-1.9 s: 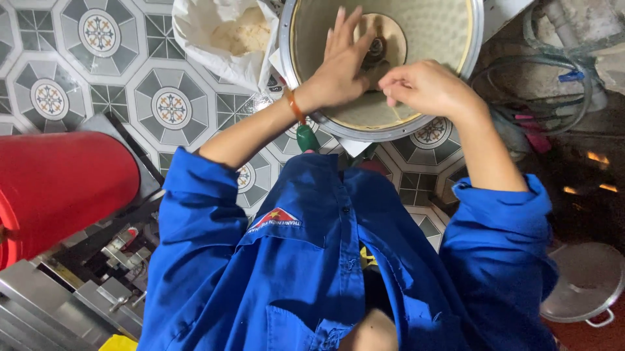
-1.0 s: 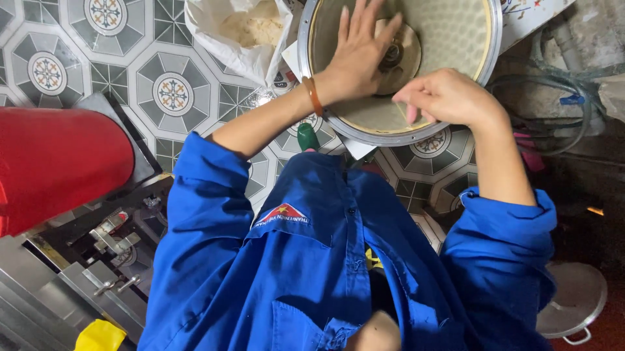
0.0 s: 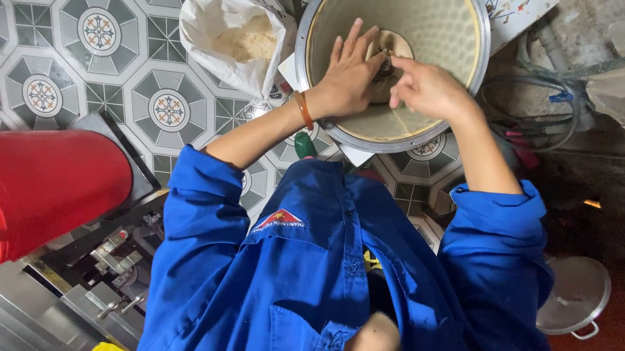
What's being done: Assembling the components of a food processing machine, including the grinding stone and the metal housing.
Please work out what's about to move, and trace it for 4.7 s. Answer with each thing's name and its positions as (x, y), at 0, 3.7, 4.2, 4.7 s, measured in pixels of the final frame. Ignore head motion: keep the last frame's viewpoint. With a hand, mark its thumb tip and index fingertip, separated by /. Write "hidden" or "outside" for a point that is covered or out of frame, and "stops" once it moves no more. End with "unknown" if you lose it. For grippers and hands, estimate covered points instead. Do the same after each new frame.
right hand: (396, 86)/(393, 69) (92, 5)/(105, 34) (81, 18)/(91, 37) (132, 19)/(142, 35)

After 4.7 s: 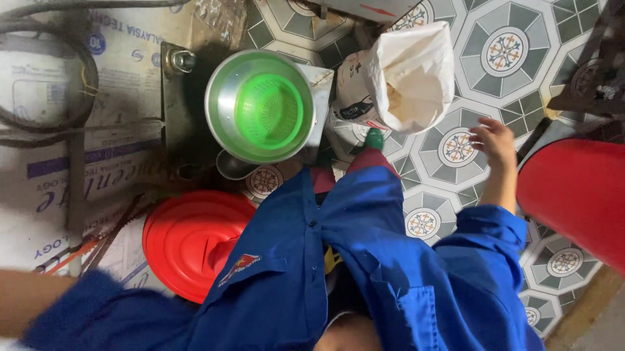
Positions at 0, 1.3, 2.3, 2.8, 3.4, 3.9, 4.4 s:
white sack of pulp: (400, 80) (410, 80) outside outside outside stops
metal socket wrench: hidden (347, 95) (554, 40) outside outside outside outside
left hand: (43, 29)/(56, 23) (363, 92)/(340, 96) (565, 48)/(552, 53) outside outside outside outside
right hand: (473, 127)/(477, 118) (426, 112)/(430, 124) outside outside outside unknown

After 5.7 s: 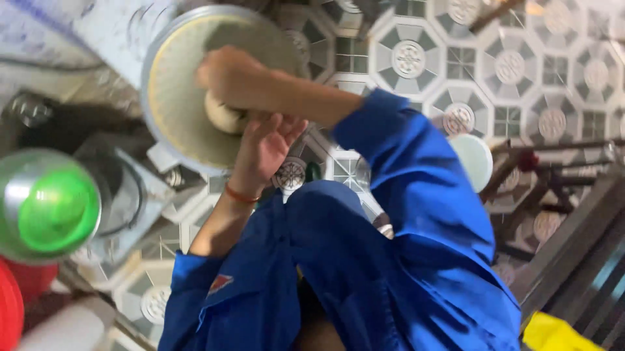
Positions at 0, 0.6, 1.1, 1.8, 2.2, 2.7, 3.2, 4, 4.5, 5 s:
metal socket wrench: hidden (196, 81) (233, 82) hidden hidden (211, 94) (199, 77) (219, 81) stops
left hand: (277, 119)/(276, 99) (153, 79)/(157, 69) (258, 44)/(252, 51) (285, 114)/(280, 109) (266, 131)/(258, 127) (189, 107)/(183, 109) (171, 80)/(173, 66) (215, 43)/(209, 48) (257, 74)/(271, 71) unknown
right hand: (224, 86)/(221, 87) (220, 83)/(226, 84) (246, 118)/(237, 92) (195, 101)/(186, 98) (201, 85)/(209, 85) (210, 74)/(217, 77) (234, 73)/(227, 65) (276, 29)/(261, 9) (278, 30)/(265, 10) (241, 65)/(233, 26)

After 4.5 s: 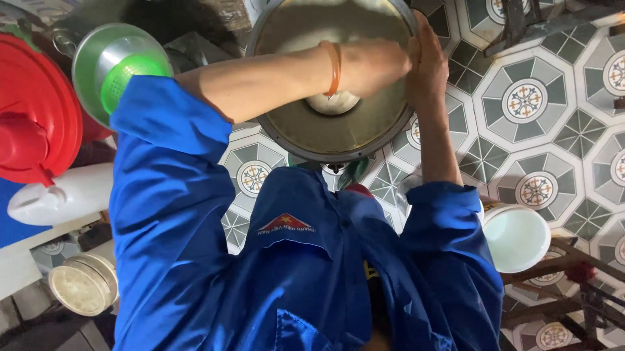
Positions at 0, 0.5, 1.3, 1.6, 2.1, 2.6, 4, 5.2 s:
right hand: (417, 41)/(416, 13) (360, 68)/(376, 28) (320, 71)/(332, 54) (321, 74)/(341, 42) (327, 71)/(340, 60) (330, 74)/(351, 59) (322, 57)/(335, 24) (357, 135)/(378, 112)

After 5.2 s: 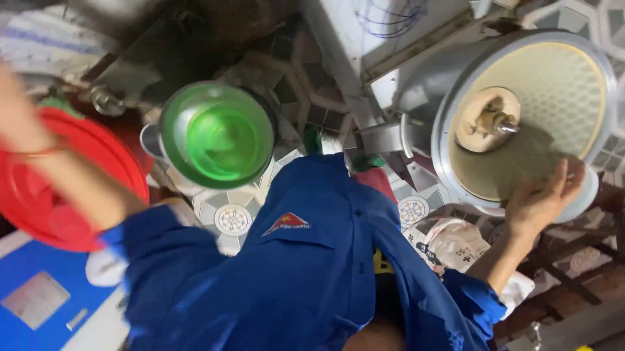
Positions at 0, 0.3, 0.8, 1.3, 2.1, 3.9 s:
steel bowl with green strainer: (216, 135) (220, 128) (222, 130) (226, 60) outside outside
left hand: (13, 63)/(23, 85) (202, 144)/(173, 143) (220, 174)/(216, 170) (198, 125)/(181, 113) outside unknown
right hand: (529, 176)/(563, 157) (551, 160)/(560, 158) (547, 160)/(574, 143) (537, 161)/(568, 144) (525, 166)/(552, 150) unknown

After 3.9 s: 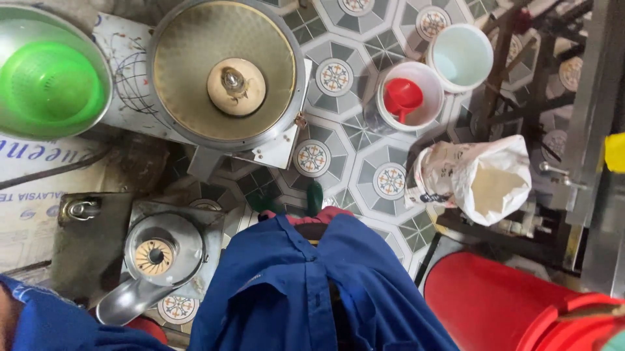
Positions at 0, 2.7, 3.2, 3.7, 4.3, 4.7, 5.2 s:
metal grinder lid with spout and adjusting knob: (161, 253) (179, 247) (166, 260) (158, 262) (221, 261) (329, 237) (383, 228)

